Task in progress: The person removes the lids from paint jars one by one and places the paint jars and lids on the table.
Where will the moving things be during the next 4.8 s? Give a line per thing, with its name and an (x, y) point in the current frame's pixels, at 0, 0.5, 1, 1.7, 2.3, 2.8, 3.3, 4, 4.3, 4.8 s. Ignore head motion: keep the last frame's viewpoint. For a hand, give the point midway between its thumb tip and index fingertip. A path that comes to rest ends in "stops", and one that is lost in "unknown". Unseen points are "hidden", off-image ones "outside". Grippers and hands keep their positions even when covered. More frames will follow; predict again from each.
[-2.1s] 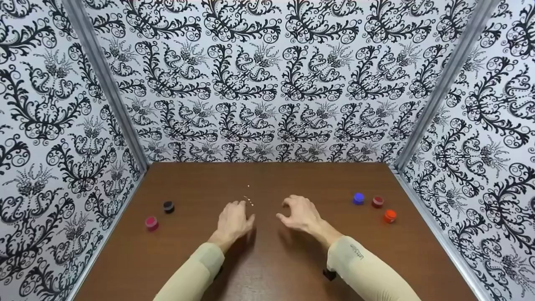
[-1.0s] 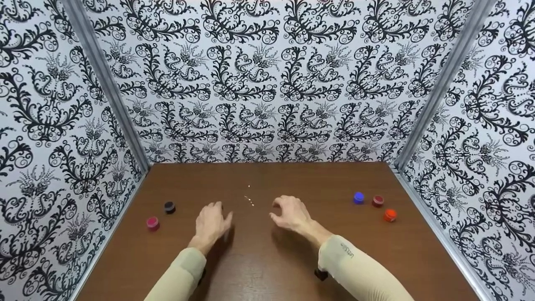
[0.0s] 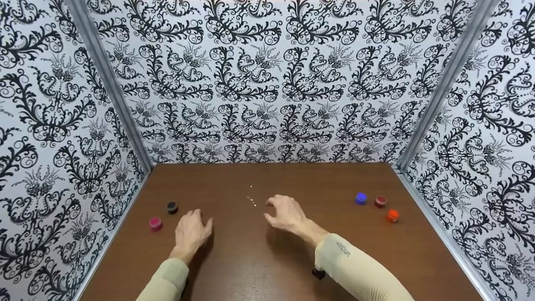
magenta paint jar: (155, 226) (155, 226) (155, 226) (155, 226) (155, 226) (156, 224) (155, 222) (160, 216) (163, 211) (170, 207)
pink jar lid: (155, 222) (155, 222) (155, 222) (155, 222) (155, 222) (155, 221) (155, 220) (160, 214) (163, 208) (170, 204)
left hand: (207, 220) (192, 222) (177, 226) (160, 222) (153, 225) (156, 229) (157, 224) (164, 217) (168, 212) (176, 208)
right hand: (268, 212) (263, 215) (265, 215) (266, 215) (252, 211) (244, 217) (233, 220) (229, 220) (227, 219) (225, 215)

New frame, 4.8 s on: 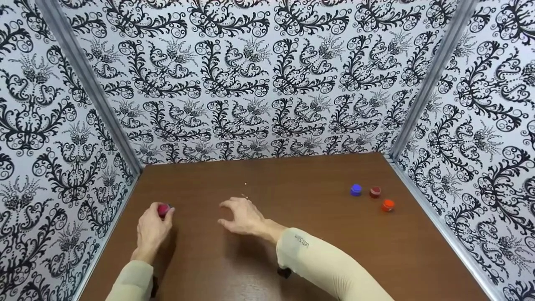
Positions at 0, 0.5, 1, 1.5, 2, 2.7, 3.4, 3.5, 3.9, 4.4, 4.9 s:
magenta paint jar: (163, 212) (174, 208) (190, 204) (206, 201) (222, 201) (244, 203) (260, 202) (261, 203) (264, 204) (266, 205) (268, 204)
pink jar lid: (163, 208) (175, 204) (192, 200) (207, 197) (223, 198) (245, 199) (261, 199) (263, 199) (266, 201) stops
left hand: (169, 211) (182, 207) (199, 205) (215, 201) (231, 203) (250, 205) (265, 207) (267, 207) (270, 209) (273, 209) (275, 209)
right hand: (221, 216) (223, 212) (227, 207) (232, 203) (237, 200) (246, 203) (259, 204) (261, 204) (264, 208) (265, 206) (269, 204)

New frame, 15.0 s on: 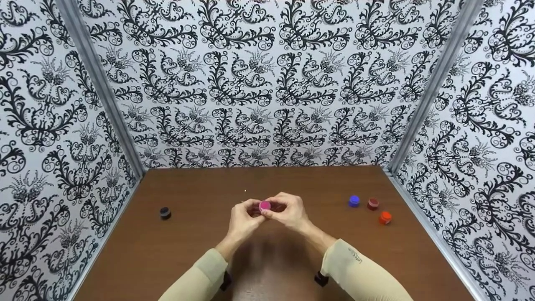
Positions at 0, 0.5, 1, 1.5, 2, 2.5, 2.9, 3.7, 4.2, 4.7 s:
magenta paint jar: (262, 208) (261, 209) (257, 209) (250, 204) (243, 199) (235, 198) (231, 198) (226, 198) (228, 203) (227, 208)
pink jar lid: (265, 206) (264, 206) (264, 204) (261, 210) (256, 217) (251, 221) (246, 226) (241, 232) (237, 237) (233, 240)
left hand: (270, 212) (269, 212) (265, 211) (255, 207) (249, 202) (242, 201) (238, 201) (231, 202) (232, 208) (232, 211)
right hand: (265, 210) (263, 210) (263, 208) (260, 213) (257, 220) (253, 226) (248, 231) (242, 236) (237, 242) (234, 245)

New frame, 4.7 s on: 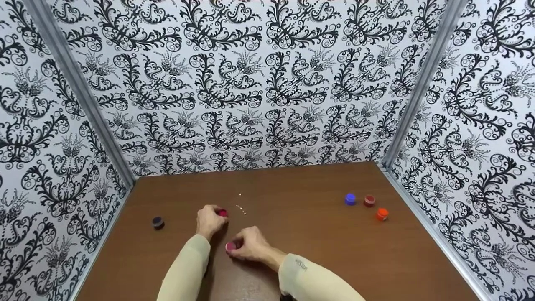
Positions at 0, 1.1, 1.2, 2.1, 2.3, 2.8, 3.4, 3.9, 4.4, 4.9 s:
left hand: (227, 217) (226, 219) (224, 219) (200, 211) (192, 210) (175, 210) (153, 218) (153, 226) (157, 226) (159, 224)
right hand: (231, 252) (232, 251) (233, 250) (235, 231) (234, 230) (233, 230) (230, 232) (229, 234) stops

